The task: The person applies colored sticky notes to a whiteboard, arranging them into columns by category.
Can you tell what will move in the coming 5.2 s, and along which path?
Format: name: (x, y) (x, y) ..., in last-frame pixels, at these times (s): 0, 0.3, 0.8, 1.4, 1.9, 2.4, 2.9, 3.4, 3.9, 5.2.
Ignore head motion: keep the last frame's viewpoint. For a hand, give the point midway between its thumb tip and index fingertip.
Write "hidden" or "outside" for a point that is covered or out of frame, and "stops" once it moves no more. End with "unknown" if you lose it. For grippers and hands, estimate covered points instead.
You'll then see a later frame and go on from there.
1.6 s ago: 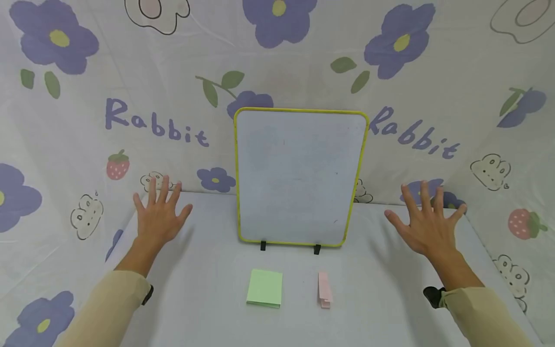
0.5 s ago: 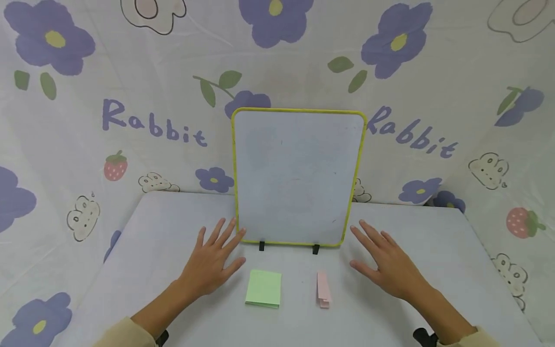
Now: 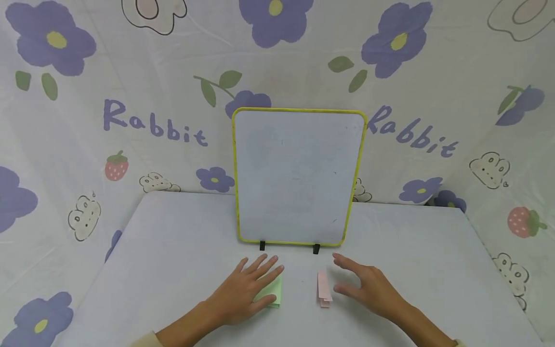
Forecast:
narrow pink sticky note: (324, 286) (324, 286) (324, 286) (323, 285) (323, 282) (322, 280) (322, 279) (322, 277) (323, 272) (328, 192)
left hand: (284, 271) (297, 284) unknown
right hand: (332, 262) (329, 270) (327, 275) (325, 280) (322, 279) (322, 276) (323, 272) (325, 266) (326, 260) (332, 201)

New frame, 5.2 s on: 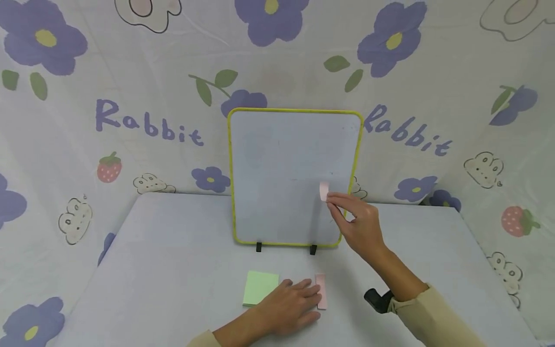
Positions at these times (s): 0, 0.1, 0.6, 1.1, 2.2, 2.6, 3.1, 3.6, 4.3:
narrow pink sticky note: (324, 191) (326, 182) (329, 154) stops
left hand: (321, 295) (320, 295) (320, 295) (323, 289) (323, 158) (323, 157) (322, 158) stops
right hand: (328, 199) (329, 192) (331, 169) (330, 165) (331, 162) stops

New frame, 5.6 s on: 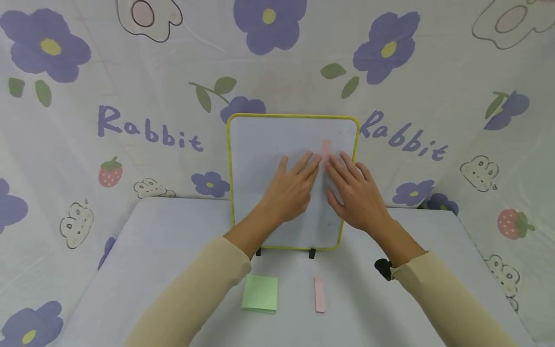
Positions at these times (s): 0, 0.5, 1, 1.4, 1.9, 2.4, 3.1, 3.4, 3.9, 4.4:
left hand: (316, 178) (306, 234) (307, 269) (312, 278) (314, 281) stops
right hand: (329, 178) (329, 223) (325, 254) (322, 264) stops

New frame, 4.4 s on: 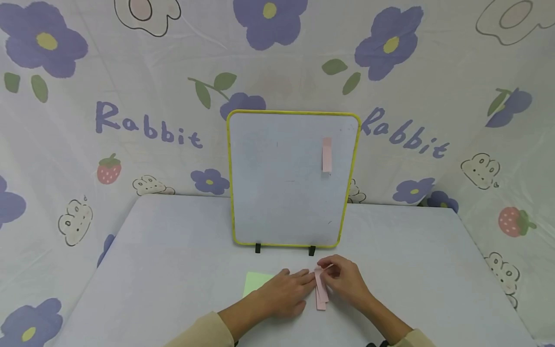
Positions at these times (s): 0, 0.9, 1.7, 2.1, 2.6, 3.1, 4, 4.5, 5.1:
narrow pink sticky note: (322, 286) (321, 245) (321, 206) (320, 200) (321, 197) stops
right hand: (321, 260) (326, 224) (328, 192) (326, 186) (326, 183) (325, 183) (325, 191) (323, 191) (323, 195)

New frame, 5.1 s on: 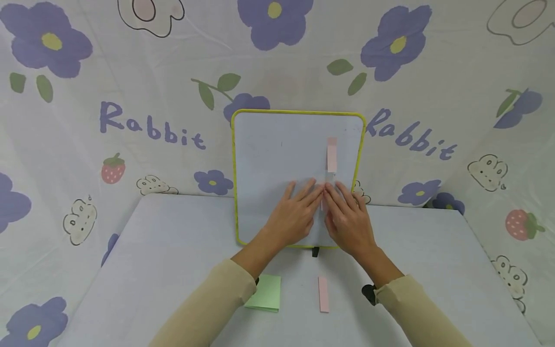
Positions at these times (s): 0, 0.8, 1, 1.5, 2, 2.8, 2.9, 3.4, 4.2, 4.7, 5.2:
left hand: (319, 201) (319, 203) (315, 207) (277, 231) (244, 274) (247, 294) (247, 294) (249, 296) (249, 296) (248, 291) (248, 291)
right hand: (327, 197) (327, 200) (327, 201) (313, 227) (291, 270) (283, 291) (282, 292) (283, 292) (282, 283) (284, 280) (283, 278)

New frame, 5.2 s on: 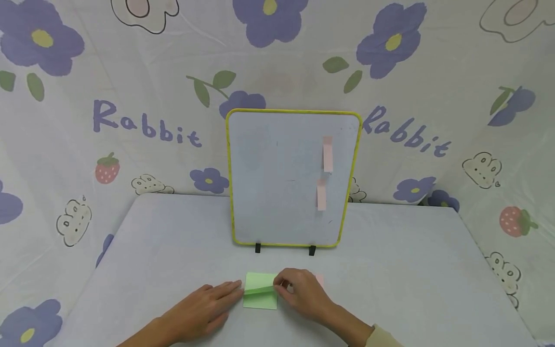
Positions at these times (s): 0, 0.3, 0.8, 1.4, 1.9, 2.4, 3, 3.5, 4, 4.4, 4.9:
square green sticky note: (260, 285) (261, 284) (260, 282) (260, 276) (262, 268) (263, 239) (266, 190) (275, 157) (276, 150) stops
left hand: (245, 290) (244, 290) (247, 289) (249, 290) (249, 290) (249, 290) (250, 289) (250, 289) (251, 287) (251, 286) (266, 223)
right hand: (280, 276) (279, 276) (278, 275) (278, 263) (279, 255) (282, 242) (286, 203) (293, 173) (294, 167) stops

